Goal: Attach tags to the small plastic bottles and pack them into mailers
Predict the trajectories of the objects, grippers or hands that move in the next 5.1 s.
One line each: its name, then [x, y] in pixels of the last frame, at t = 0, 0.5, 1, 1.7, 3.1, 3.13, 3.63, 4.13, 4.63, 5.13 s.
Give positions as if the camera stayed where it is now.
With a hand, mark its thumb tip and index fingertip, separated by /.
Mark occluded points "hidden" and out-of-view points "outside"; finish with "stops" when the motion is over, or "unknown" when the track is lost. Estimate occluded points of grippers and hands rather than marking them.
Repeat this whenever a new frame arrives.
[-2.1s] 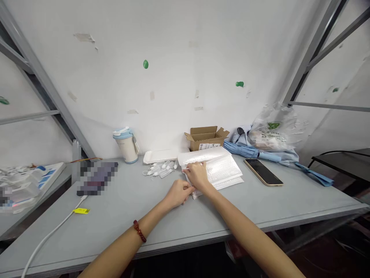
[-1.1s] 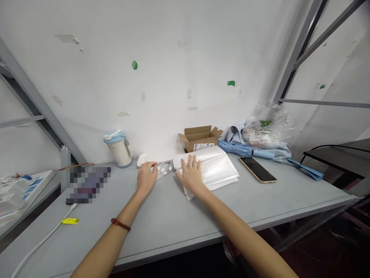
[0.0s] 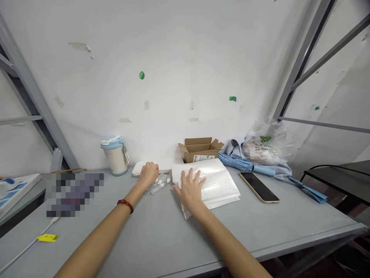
white bubble mailer: [158, 166] [160, 166] [159, 165] [180, 171] [203, 194] [203, 194] [202, 194] [206, 194] [201, 195] [201, 196]
small clear plastic bottle: hidden hidden hidden hidden [155, 187] [155, 185] [163, 179] hidden hidden hidden
small clear plastic bottle: hidden hidden hidden hidden hidden hidden hidden [158, 192] [161, 178] [161, 183]
left hand: [158, 169]/[159, 172] [154, 163]/[155, 166] [151, 175]/[153, 178] [145, 170]/[144, 167] [156, 191]/[153, 193] [155, 187]/[152, 190] [162, 180]/[164, 164] [157, 195]/[156, 194] [160, 177]/[160, 177] [164, 181]/[165, 184]

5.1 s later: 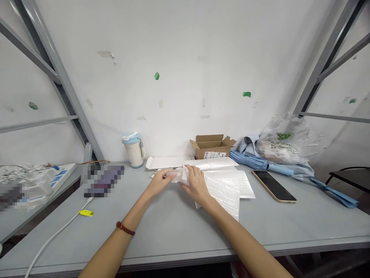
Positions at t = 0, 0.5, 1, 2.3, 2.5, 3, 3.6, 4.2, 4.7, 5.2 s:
white bubble mailer: [212, 190] [212, 190] [210, 190] [209, 184] [211, 184] [212, 183] [212, 182] [212, 182] [204, 186] [196, 180]
left hand: [178, 174]/[178, 177] [179, 175]/[182, 172] [179, 182]/[179, 181] [161, 176]/[162, 174] [159, 181]/[161, 177] [158, 164]/[155, 167] [157, 171]/[155, 173] [155, 176]/[153, 176] [179, 173]/[178, 180] [180, 179]/[180, 174]
right hand: [184, 182]/[184, 167] [184, 182]/[183, 167] [181, 184]/[180, 168] [189, 180]/[190, 168] [191, 177]/[193, 166] [193, 175]/[195, 164] [196, 173]/[198, 162] [195, 173]/[197, 162] [183, 184]/[184, 167] [183, 183]/[174, 172]

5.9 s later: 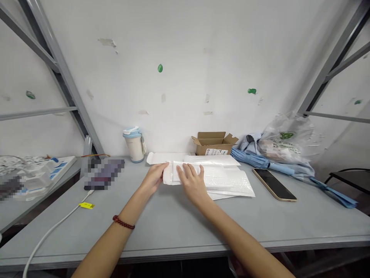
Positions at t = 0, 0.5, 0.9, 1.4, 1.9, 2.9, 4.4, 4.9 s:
white bubble mailer: [197, 175] [208, 178] [209, 162] [213, 157] stops
white bubble mailer: [168, 157] [168, 157] [168, 157] [168, 157] [173, 157] [169, 154] [188, 162] [208, 180]
left hand: [172, 163]/[173, 166] [174, 171]/[179, 170] [186, 170]/[185, 173] [197, 160]/[195, 163] [170, 161]/[170, 160] [165, 151]/[166, 152] [168, 161]/[165, 152] [183, 172]/[180, 177]
right hand: [186, 176]/[178, 167] [185, 175]/[180, 174] [194, 168]/[187, 162] [201, 161]/[201, 158] [200, 163]/[200, 160] [208, 165]/[203, 164] [196, 172]/[188, 155] [184, 188]/[184, 161]

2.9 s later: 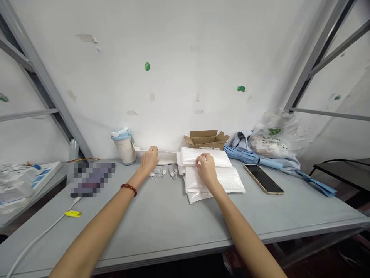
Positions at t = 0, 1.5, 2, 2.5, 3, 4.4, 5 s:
white bubble mailer: [161, 155] [178, 163] [199, 180] [200, 178] [201, 178] [201, 179] [200, 183]
small clear plastic bottle: hidden hidden hidden [152, 174] [152, 175] [153, 166] [166, 173]
left hand: [157, 152]/[158, 153] [159, 162]/[156, 153] [175, 172]/[173, 177] [154, 165]/[154, 171] [152, 177]/[152, 176] [154, 167]/[155, 164] [167, 177]/[174, 171]
right hand: [200, 164]/[196, 163] [188, 172]/[180, 155] [177, 188]/[176, 161] [180, 179]/[179, 161] [181, 177]/[181, 161] [182, 176]/[182, 161] [180, 182]/[177, 166]

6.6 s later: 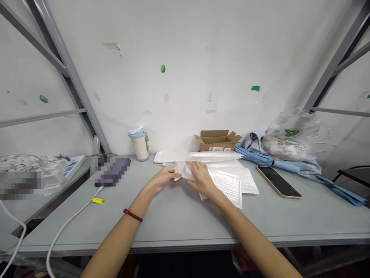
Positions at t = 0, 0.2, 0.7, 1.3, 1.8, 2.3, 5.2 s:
white bubble mailer: [212, 181] [211, 181] [210, 180] [210, 181] [193, 167] [190, 170] [215, 157]
left hand: [183, 174]/[182, 177] [185, 176]/[183, 178] [178, 172]/[183, 174] [183, 175]/[183, 176] [170, 160]/[170, 161] [175, 165]/[174, 166] [170, 157]/[170, 160]
right hand: [189, 178]/[185, 164] [187, 181]/[182, 165] [187, 179]/[183, 162] [184, 180]/[182, 163] [194, 176]/[191, 157] [194, 175]/[189, 161] unknown

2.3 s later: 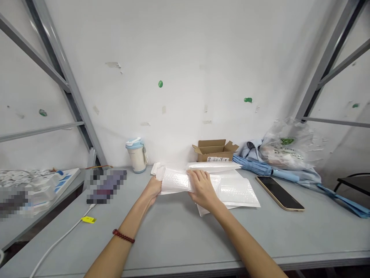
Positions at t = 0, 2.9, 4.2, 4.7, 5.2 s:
white bubble mailer: [188, 182] [214, 168] [214, 168] hidden hidden
white bubble mailer: [170, 168] [170, 168] [162, 165] [189, 168] [198, 176]
left hand: [173, 176]/[172, 178] [168, 168]/[167, 171] [153, 166]/[155, 167] [181, 177]/[185, 177] [176, 176]/[178, 176]

